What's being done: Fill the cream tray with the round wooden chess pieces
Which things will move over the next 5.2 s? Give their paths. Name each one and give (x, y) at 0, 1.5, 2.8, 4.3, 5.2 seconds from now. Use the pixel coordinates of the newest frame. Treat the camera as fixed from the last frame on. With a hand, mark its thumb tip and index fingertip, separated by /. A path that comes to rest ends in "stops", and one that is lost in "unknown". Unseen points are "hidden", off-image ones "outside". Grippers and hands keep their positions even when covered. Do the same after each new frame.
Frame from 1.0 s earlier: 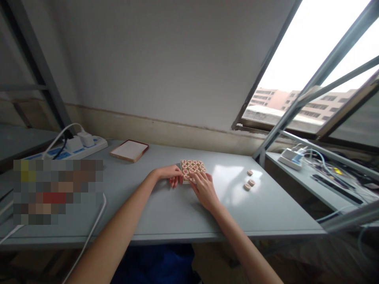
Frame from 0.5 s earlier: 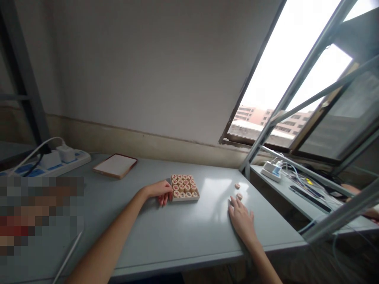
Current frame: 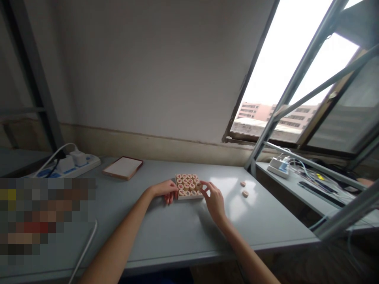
round wooden chess piece: (204, 187) (198, 192) hidden hidden hidden
round wooden chess piece: (245, 194) (245, 194) (198, 189) hidden hidden
round wooden chess piece: (243, 184) (243, 184) (243, 184) (240, 184) (201, 188)
left hand: (178, 192)/(177, 199) (178, 192)/(177, 199) (178, 192)/(177, 199) (179, 191)/(177, 198) (164, 171)/(163, 174)
right hand: (202, 188)/(200, 183) (199, 190)/(199, 187) (200, 195)/(196, 191) (222, 182)/(223, 174) (202, 191)/(201, 186)

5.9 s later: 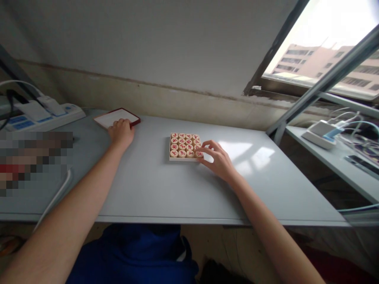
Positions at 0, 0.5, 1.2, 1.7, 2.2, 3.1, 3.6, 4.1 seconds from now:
printed chess box lid: (117, 119) (133, 122) (184, 142) (185, 147) (188, 145) (186, 145) (184, 143) (162, 126)
cream tray of chess pieces: (185, 147) (185, 147) (185, 147) (185, 147) (185, 147) (185, 147) (183, 153) (158, 133)
left hand: (133, 127)/(132, 125) (147, 126)/(146, 127) (169, 123)/(177, 125) (172, 127)/(181, 129) (173, 125)/(177, 126) (175, 137)/(175, 129) (173, 139)/(179, 134) (150, 125)/(152, 122)
right hand: (199, 158)/(196, 150) (209, 150)/(206, 148) (194, 162)/(212, 134) (194, 166)/(209, 137) (197, 166)/(206, 140) (195, 161)/(193, 147) (192, 157)/(189, 146) (162, 136)/(160, 124)

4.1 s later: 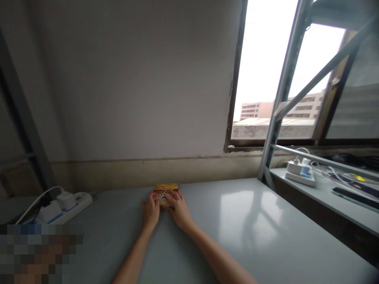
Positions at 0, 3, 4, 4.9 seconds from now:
printed chess box lid: (166, 195) (158, 198) (177, 190) (145, 189)
cream tray of chess pieces: (166, 207) (155, 211) (173, 206) (173, 202)
right hand: (168, 208)/(165, 196) (159, 200)/(158, 192) (186, 193)/(187, 179) (179, 195)/(178, 185)

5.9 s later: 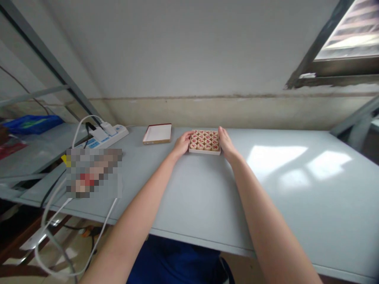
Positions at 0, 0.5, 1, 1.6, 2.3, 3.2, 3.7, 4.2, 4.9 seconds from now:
cream tray of chess pieces: (205, 142) (200, 155) stops
round wooden chess piece: (215, 134) (215, 134) (221, 141) (220, 143) (234, 140) hidden hidden hidden hidden
round wooden chess piece: hidden hidden hidden hidden (210, 150) (212, 150) (219, 142) (233, 147) hidden
left hand: (190, 140)/(195, 132) (186, 138)/(189, 138) (186, 138)/(189, 138) (186, 137)/(189, 139) (186, 138)/(189, 140) (183, 139)/(182, 137) (183, 141)/(187, 140) (183, 142)/(189, 141) (182, 141)/(187, 138)

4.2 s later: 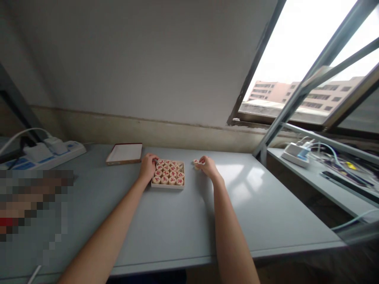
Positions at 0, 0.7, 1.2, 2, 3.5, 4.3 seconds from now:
left hand: (153, 161)/(159, 161) (152, 161)/(158, 157) (149, 164)/(159, 157) (154, 160)/(158, 159) (159, 154)/(164, 160) (159, 159)/(162, 160)
right hand: (196, 164)/(199, 163) (179, 175)/(180, 173) (184, 171)/(186, 169) (179, 178)/(177, 175) (196, 167)/(191, 159) (200, 169)/(193, 161)

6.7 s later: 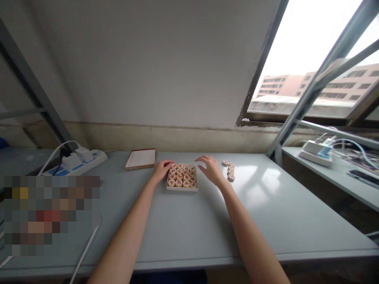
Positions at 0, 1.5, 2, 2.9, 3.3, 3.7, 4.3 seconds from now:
round wooden chess piece: hidden hidden (192, 174) (211, 170) (217, 171) (224, 173) (224, 173)
right hand: (202, 166)/(197, 162) (198, 171)/(198, 167) (197, 178)/(192, 171) (211, 172)/(211, 169) (204, 174)/(200, 169) (183, 186)/(180, 178) (188, 172)/(180, 165)

